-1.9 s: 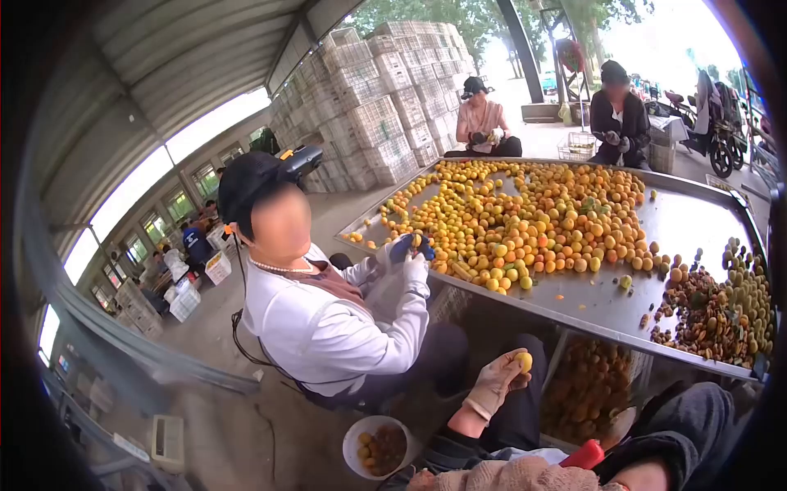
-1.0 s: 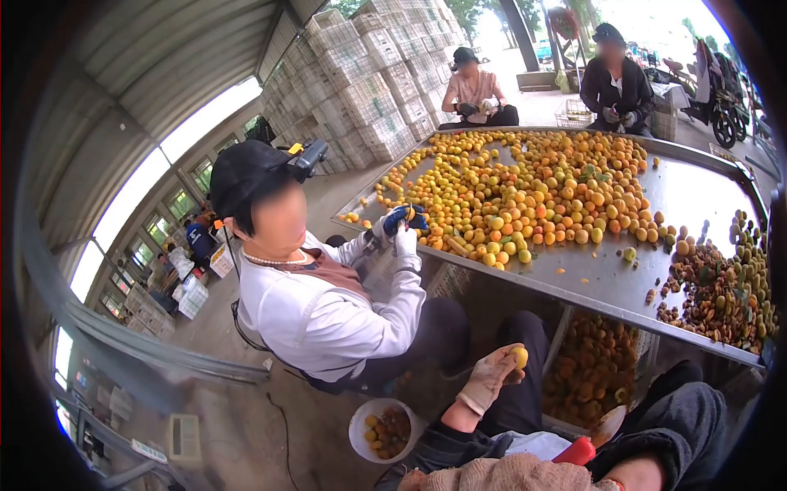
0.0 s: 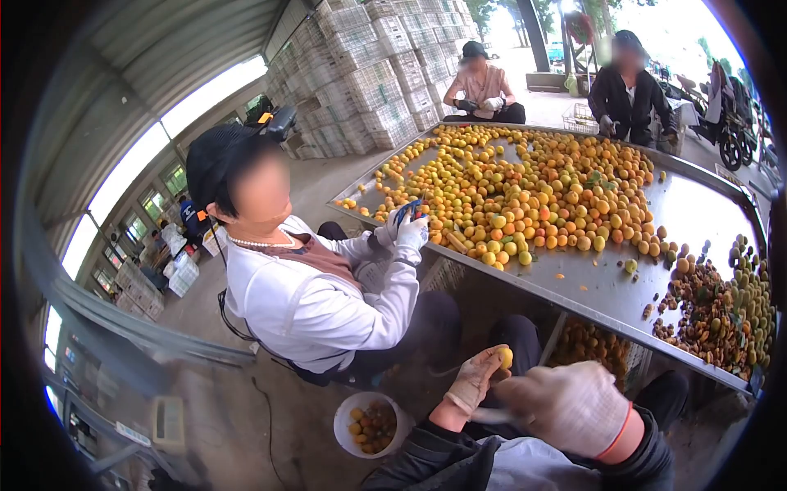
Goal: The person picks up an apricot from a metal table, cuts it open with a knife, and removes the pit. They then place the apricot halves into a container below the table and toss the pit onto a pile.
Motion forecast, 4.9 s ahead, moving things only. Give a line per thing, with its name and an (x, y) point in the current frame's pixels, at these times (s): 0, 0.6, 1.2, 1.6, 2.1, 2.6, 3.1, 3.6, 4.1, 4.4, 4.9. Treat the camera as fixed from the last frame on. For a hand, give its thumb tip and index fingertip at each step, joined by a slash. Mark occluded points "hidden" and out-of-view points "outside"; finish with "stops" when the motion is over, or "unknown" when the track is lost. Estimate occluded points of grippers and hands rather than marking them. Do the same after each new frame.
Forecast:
small yellow-green apricot: (504, 357) (503, 352) (513, 342) (512, 340) (505, 360) (457, 321) (430, 302) (497, 301) (585, 255) (604, 272) (604, 272)
red-handled curved knife: (507, 415) (597, 376) (603, 390) (605, 389) (608, 397) (602, 394) (601, 395) (612, 403) (611, 400) (605, 394) (620, 390)
left hand: (499, 354)/(505, 349) (497, 352)/(503, 345) (498, 345)/(507, 334) (506, 340)/(514, 334) (511, 358)/(514, 349) (467, 319)/(454, 302) (430, 296)/(428, 285) (502, 286)/(509, 288) (537, 307)/(540, 302) (496, 277)/(493, 268) (472, 286)/(466, 279)
right hand: (529, 411)/(512, 388) (586, 383)/(589, 372) (594, 394)/(595, 388) (595, 402)/(595, 387) (598, 405)/(600, 395) (596, 399)/(594, 391) (595, 401)/(592, 393) (604, 406)/(605, 397) (604, 405)/(604, 398) (598, 397)/(596, 389) (609, 398)/(608, 387)

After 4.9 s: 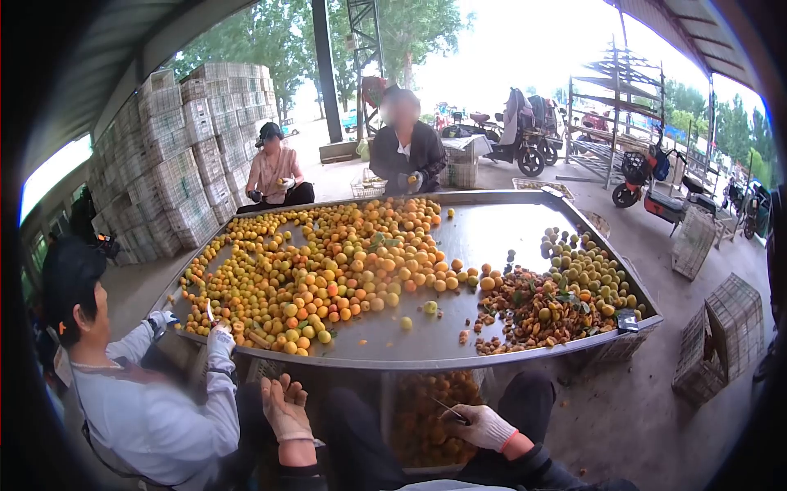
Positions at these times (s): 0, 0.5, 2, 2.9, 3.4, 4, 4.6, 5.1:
red-handled curved knife: (457, 416) (491, 384) (477, 349) (469, 325) (449, 335) (443, 334) (434, 336) (424, 338)
left hand: (272, 381)/(268, 375) (292, 400)/(293, 399) (438, 332)/(440, 322) (432, 356)/(431, 343) (440, 361)/(440, 357) (444, 359)/(439, 349) (433, 336)/(434, 331) (417, 325)/(417, 322)
right hand: (450, 427)/(444, 418) (480, 364)/(473, 361) (478, 324)/(478, 325) (459, 325)/(457, 329) (441, 336)/(440, 334) (435, 336)/(435, 333) (428, 342)/(431, 337) (421, 346)/(425, 340)

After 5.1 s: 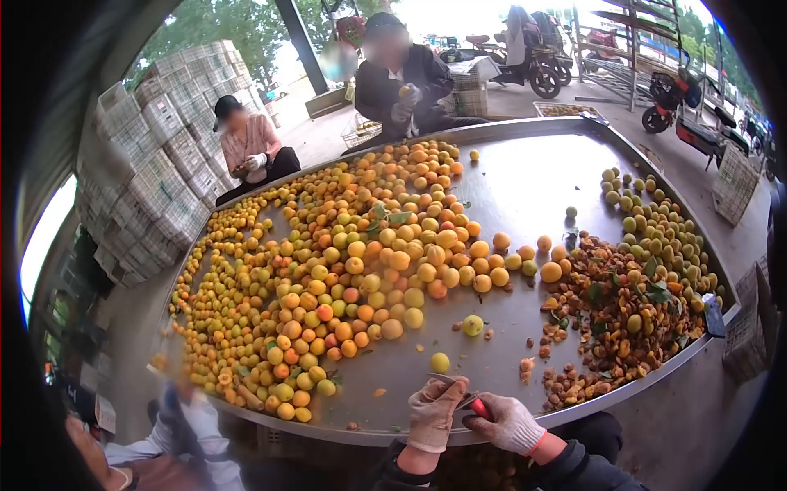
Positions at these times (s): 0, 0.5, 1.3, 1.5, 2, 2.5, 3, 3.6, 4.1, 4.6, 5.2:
red-handled curved knife: (471, 403) (471, 404) (474, 403) (473, 407) (470, 409) (474, 408) (474, 410) (486, 403) (481, 403) (542, 368) (583, 323)
left hand: (458, 386)/(458, 381) (459, 385)/(463, 382) (422, 382)/(451, 364) (424, 385)/(457, 374) (423, 382)/(458, 371) (480, 405)/(475, 372) (478, 402)/(461, 367) (492, 420)/(486, 384) (490, 411)/(495, 389) (434, 382)/(429, 366) (422, 379)/(413, 371)
right hand: (468, 421)/(473, 403) (469, 425)/(474, 411) (473, 423)/(473, 408) (472, 425)/(473, 412) (468, 427)/(465, 411) (468, 430)/(468, 419) (468, 432)/(467, 422) (475, 421)/(473, 410) (471, 428)/(467, 415) (539, 379)/(523, 398) (576, 333)/(567, 327)

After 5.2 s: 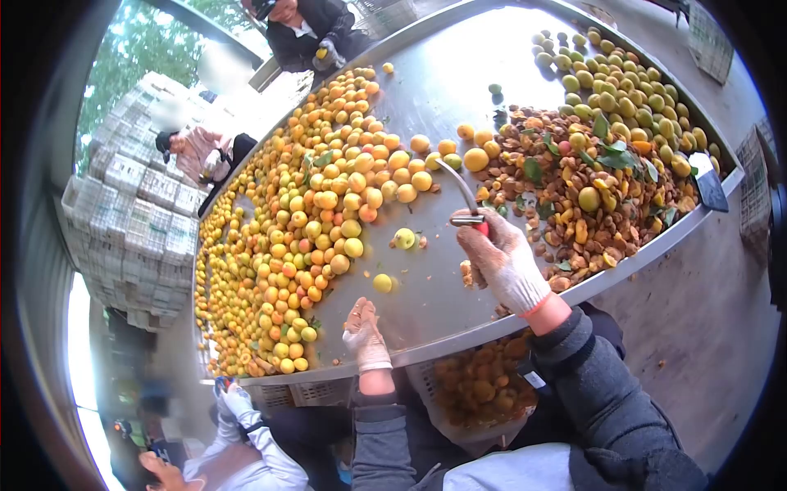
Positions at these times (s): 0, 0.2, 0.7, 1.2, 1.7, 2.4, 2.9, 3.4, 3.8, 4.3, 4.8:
red-handled curved knife: (473, 218) (475, 227) (581, 185) (576, 176) (541, 193) (528, 359) (478, 452) (462, 409) (412, 359) (419, 312) (427, 314)
large orange apricot: (476, 160) (476, 160) (476, 160) (478, 158) (455, 255) (429, 404) (432, 445) (367, 440) (362, 347) (382, 299) (395, 304)
left hand: (366, 306)/(360, 299) (382, 305)/(373, 298) (387, 285)/(380, 276) (490, 166)/(479, 148) (465, 255)/(445, 244) (421, 421)/(416, 392) (429, 466)/(437, 433) (360, 460)/(360, 429) (343, 367)/(359, 325) (374, 309)/(381, 281) (398, 315)/(390, 286)
right hand: (462, 233)/(456, 226) (467, 243)/(468, 234) (573, 183)/(554, 184) (572, 174)/(557, 186) (532, 193)/(515, 198) (512, 369)/(508, 373) (464, 459)/(464, 455) (450, 421)/(450, 415) (405, 374)/(402, 360) (414, 315)/(408, 304) (426, 315)/(417, 300)

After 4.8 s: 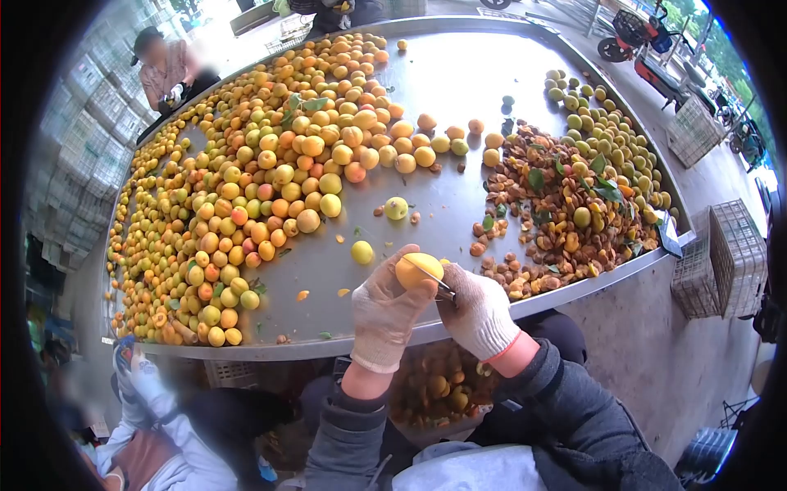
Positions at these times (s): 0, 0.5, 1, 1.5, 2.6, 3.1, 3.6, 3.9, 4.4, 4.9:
red-handled curved knife: (445, 290) (436, 292) (430, 288) (424, 283) hidden (421, 290) (417, 285) (409, 276) (458, 256) (458, 259)
large orange apricot: (419, 271) (410, 270) (398, 254) (399, 264) (391, 261) (394, 267) (393, 265) (398, 271) (405, 273) (421, 279)
left hand: (434, 282)/(416, 250) (433, 282)/(406, 247) (428, 266)/(388, 228) (379, 250)/(402, 240) (415, 267)/(392, 239) (408, 279)/(394, 238) (412, 285)/(380, 237) (421, 285)/(384, 240) (413, 280)/(384, 239) (410, 277)/(409, 256)
right hand: (442, 291)/(437, 272) (432, 288)/(422, 267) (407, 279)/(399, 270) (412, 282)/(404, 263) (406, 289)/(400, 272) (404, 294)/(393, 280) (404, 288)/(392, 271) (399, 304)/(391, 296) (429, 269)/(425, 256) (432, 281)/(427, 268)

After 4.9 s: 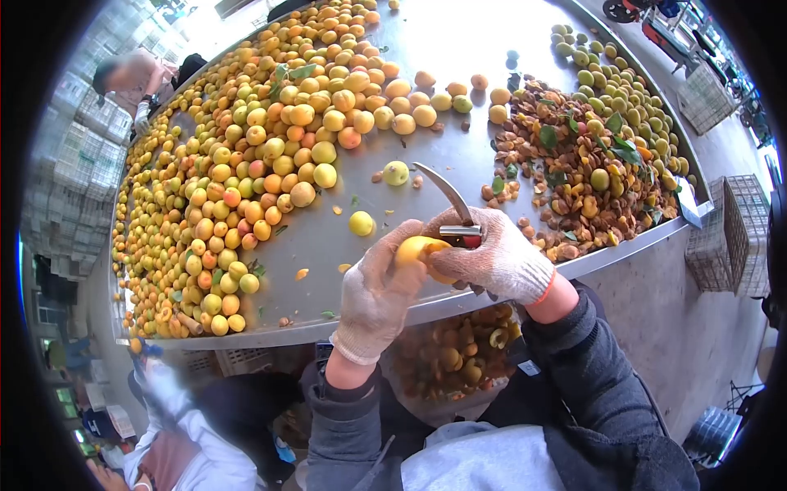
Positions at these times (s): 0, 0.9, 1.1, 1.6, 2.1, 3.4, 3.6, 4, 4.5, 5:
red-handled curved knife: (465, 231) (535, 185) (529, 202) (517, 167) (527, 188) hidden hidden hidden (509, 282) (635, 180)
large orange apricot: (423, 255) (424, 268) (426, 259) (425, 253) (401, 251) hidden hidden hidden hidden (490, 368)
brown apricot pit: hidden hidden hidden (420, 253) (400, 249) hidden hidden hidden hidden hidden
left hand: (409, 255)/(408, 229) (395, 229)/(438, 250) (408, 228)/(436, 241) (401, 218)/(438, 226) (358, 219)/(405, 214) (530, 266)/(521, 244) (538, 263)/(528, 250) (537, 251)/(532, 255) (411, 280)/(440, 290) (490, 374)/(476, 348)
right hand: (435, 258)/(429, 242) (484, 166)/(472, 145) (474, 173)/(470, 146) (492, 144)/(481, 133) (487, 172)/(478, 157) (408, 246)/(393, 243) (415, 252)/(401, 247) (464, 296)/(457, 282) (519, 296)/(515, 275) (623, 168)/(609, 156)

